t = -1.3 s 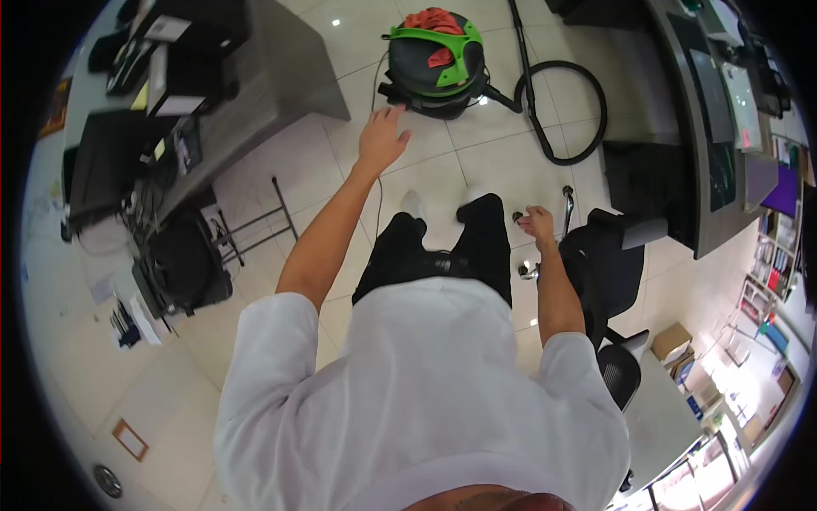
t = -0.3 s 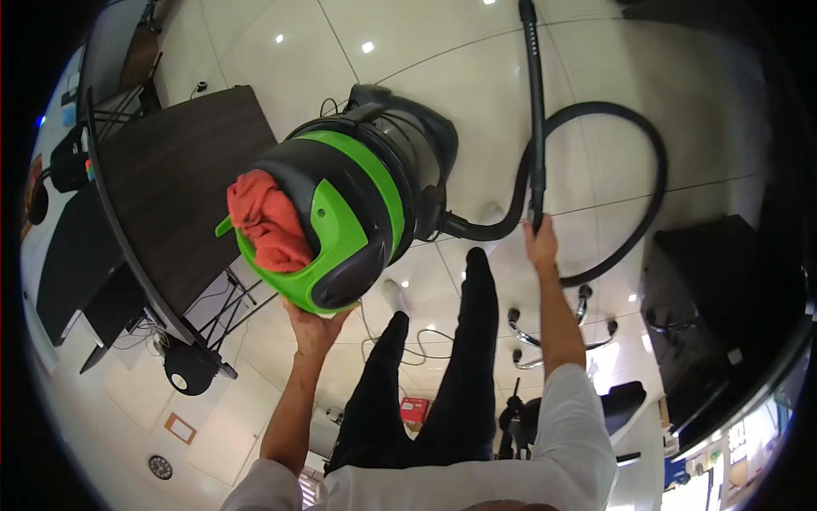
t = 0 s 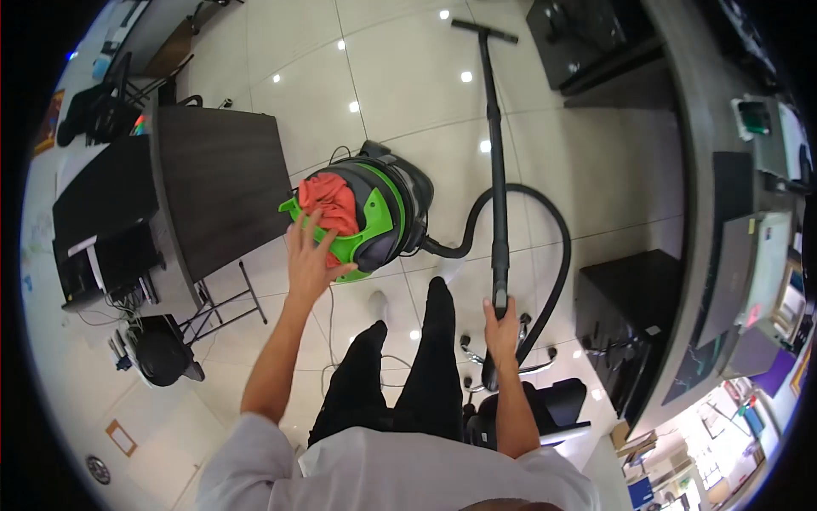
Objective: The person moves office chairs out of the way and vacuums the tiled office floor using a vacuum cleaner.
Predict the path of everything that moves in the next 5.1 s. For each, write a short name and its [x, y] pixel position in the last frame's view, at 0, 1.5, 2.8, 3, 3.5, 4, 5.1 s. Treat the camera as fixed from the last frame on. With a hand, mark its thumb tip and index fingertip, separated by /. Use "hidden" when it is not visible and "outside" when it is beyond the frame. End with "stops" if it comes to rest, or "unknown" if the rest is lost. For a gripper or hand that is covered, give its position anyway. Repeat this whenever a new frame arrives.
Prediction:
green and black vacuum canister: [361, 215] [287, 344] [327, 252] stops
black vacuum wand with hose: [497, 160] [280, 424] outside outside outside [442, 495] [524, 502]
left hand: [355, 264]/[332, 227] [300, 360]/[282, 347] [382, 454]/[386, 454] [395, 420]/[399, 421] [408, 430]/[411, 431] [453, 383]/[453, 387] [482, 411]/[481, 410]
right hand: [486, 300]/[499, 301] [385, 389]/[405, 391] [356, 509]/[370, 510] [370, 480]/[385, 479] [379, 491]/[393, 491] [415, 453]/[421, 455] [433, 466]/[434, 471]

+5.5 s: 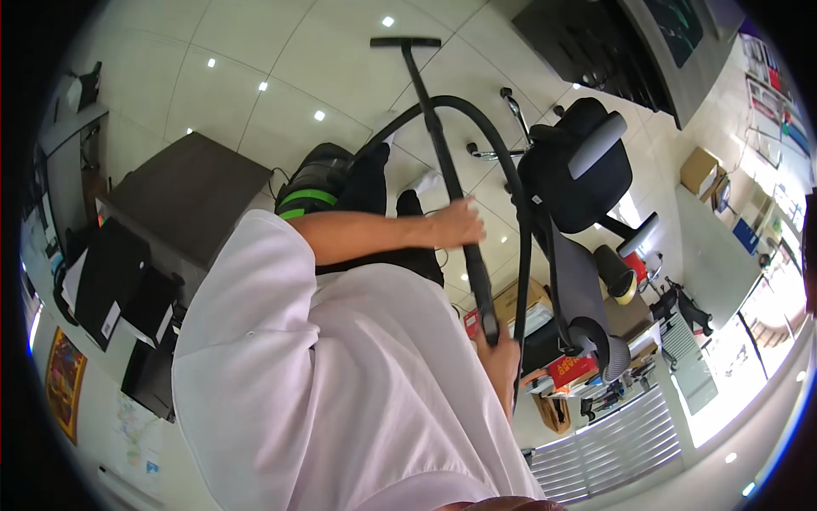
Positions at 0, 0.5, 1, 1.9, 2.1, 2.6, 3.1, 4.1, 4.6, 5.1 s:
black vacuum wand with hose: [447, 172] [444, 207] [462, 299] [485, 309] [478, 321] [460, 334] [495, 352] [520, 317] [530, 308] [547, 295]
black mesh office chair with armrests: [572, 198] [572, 198] [572, 198] [572, 198] [582, 213] [579, 211] [537, 198] [367, 118] [351, 67] outside
left hand: [468, 235]/[470, 236] [453, 235]/[460, 234] [474, 344]/[476, 338] [501, 335]/[505, 326] [546, 284]/[540, 270] [557, 288]/[564, 275] [472, 277]/[488, 270] [230, 225]/[216, 186] [191, 131]/[191, 103] outside
right hand: [479, 327]/[493, 326] [466, 312]/[479, 311] [487, 399]/[498, 397] [488, 407]/[497, 406] [482, 407]/[490, 405] [458, 416]/[465, 416] [466, 429]/[468, 432] [497, 392]/[494, 394] [507, 383]/[503, 387] [522, 376]/[520, 377]

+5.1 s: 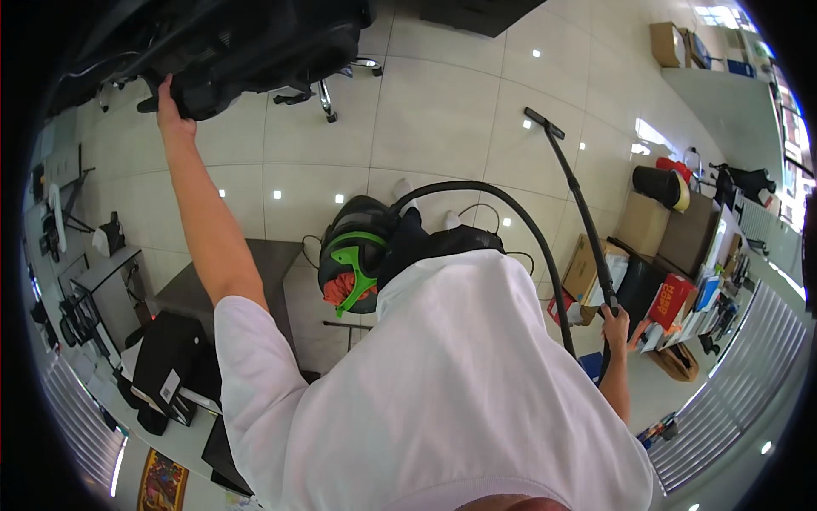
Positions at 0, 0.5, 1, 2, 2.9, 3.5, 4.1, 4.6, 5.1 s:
black vacuum wand with hose: [581, 204] [581, 179] [581, 151] [592, 106] [580, 118] [506, 110] [539, 121] [469, 127] [514, 152]
black mesh office chair with armrests: [262, 51] [261, 32] [262, 10] [284, 33] outside outside stops
left hand: [171, 73]/[179, 73] [165, 42]/[174, 40] [166, 36]/[173, 41] [166, 66]/[174, 67] outside [283, 5]/[288, 21] [444, 254]/[450, 259] [435, 190]/[423, 192] [370, 248]/[345, 257]
right hand: [605, 305]/[605, 309] [613, 281]/[615, 290] [618, 252]/[620, 258] [633, 190]/[636, 198] [605, 208]/[611, 219] [603, 211]/[617, 206] [646, 183]/[649, 168] [568, 157]/[577, 150] [651, 171]/[658, 161]

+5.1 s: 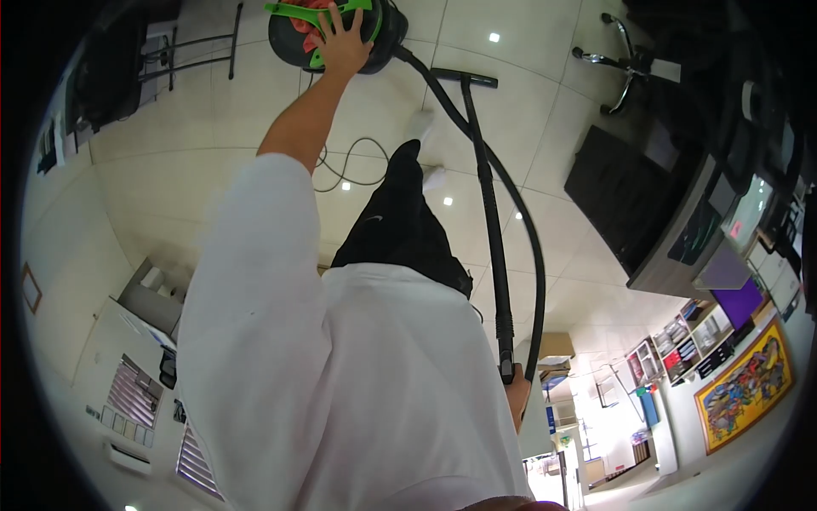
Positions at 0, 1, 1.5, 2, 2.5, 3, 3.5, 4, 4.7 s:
black vacuum wand with hose: [490, 211] [526, 192] [571, 239] [520, 309] [472, 281] [465, 224] [503, 284] [429, 268] [443, 303]
left hand: [367, 36]/[361, 4] [478, 204]/[483, 177] [575, 274]/[589, 266] [540, 350]/[535, 352] [505, 293]/[512, 290] [487, 229]/[491, 223] [528, 309]/[532, 301] [454, 253]/[454, 244] [472, 288]/[470, 284]
right hand: [498, 366]/[508, 370] [576, 325]/[584, 326] [575, 378]/[580, 383] [571, 385]/[580, 385] [557, 369]/[568, 370] [512, 317]/[525, 317] [556, 375]/[566, 372] [508, 321]/[519, 313] [518, 346]/[527, 339]

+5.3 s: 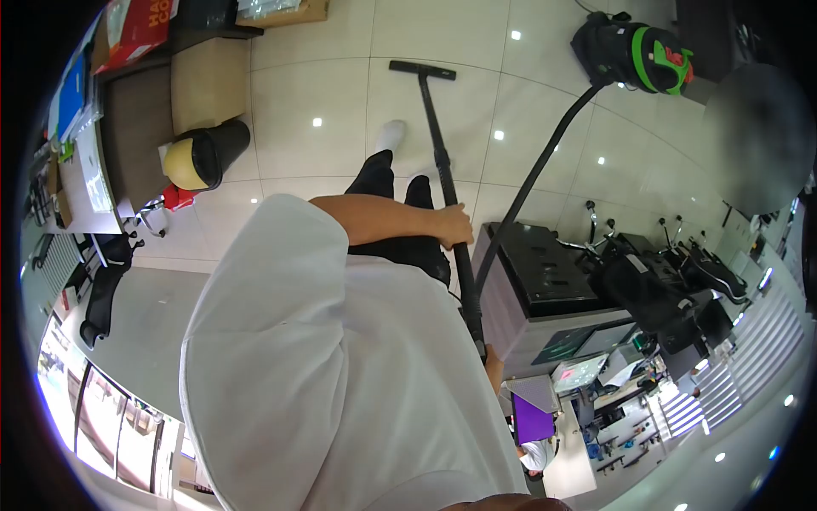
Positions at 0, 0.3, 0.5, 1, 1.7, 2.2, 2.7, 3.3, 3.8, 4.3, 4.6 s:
black vacuum wand with hose: [448, 189] [443, 134] [439, 109] [422, 211] [390, 222] [351, 231] [282, 191] [330, 299] [319, 288] [302, 271] [330, 314]
left hand: [451, 243]/[460, 238] [455, 199]/[465, 189] [449, 163]/[459, 158] [423, 253]/[432, 247] [409, 253]/[416, 244] [371, 282]/[380, 271] [320, 217]/[327, 212] [362, 329]/[368, 320] [354, 303]/[357, 298] [331, 292]/[336, 280] [348, 346]/[358, 335]
right hand: [469, 345]/[479, 349] [466, 278]/[481, 279] [460, 234]/[475, 236] [429, 321]/[441, 320] [419, 329]/[431, 330] [385, 347]/[396, 346] [329, 302]/[343, 300] [370, 390]/[380, 389] [368, 382]/[379, 377] [339, 358]/[349, 359] [350, 405]/[360, 407]

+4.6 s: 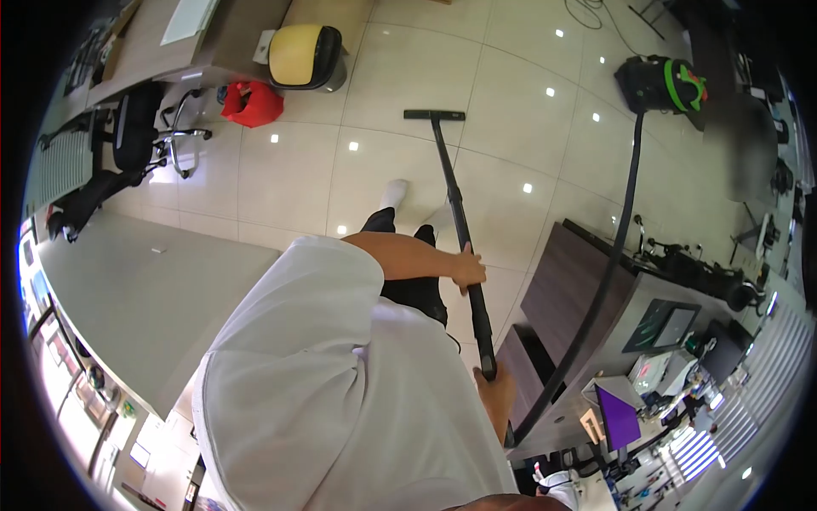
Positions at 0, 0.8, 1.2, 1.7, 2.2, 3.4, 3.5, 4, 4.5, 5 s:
green and black vacuum canister: [660, 86] [640, 119] [639, 127] stops
black vacuum wand with hose: [461, 227] [505, 64] [484, 108] [462, 234] [475, 202] [491, 325] [499, 324] [537, 274] [506, 314] [469, 341]
left hand: [459, 294]/[473, 281] [491, 133]/[512, 97] [468, 167]/[494, 144] [446, 282]/[464, 275] [457, 247]/[475, 238] [473, 342]/[478, 345] [477, 345]/[482, 348] [513, 289]/[513, 290] [481, 337]/[486, 340] [444, 373]/[451, 371]
right hand: [475, 368]/[489, 373] [498, 125]/[498, 137] [484, 220]/[492, 226] [454, 384]/[463, 391] [456, 315]/[465, 318] [449, 401]/[449, 406] [449, 400]/[450, 405] [484, 344]/[483, 348] [456, 396]/[455, 401] [432, 433]/[435, 436]

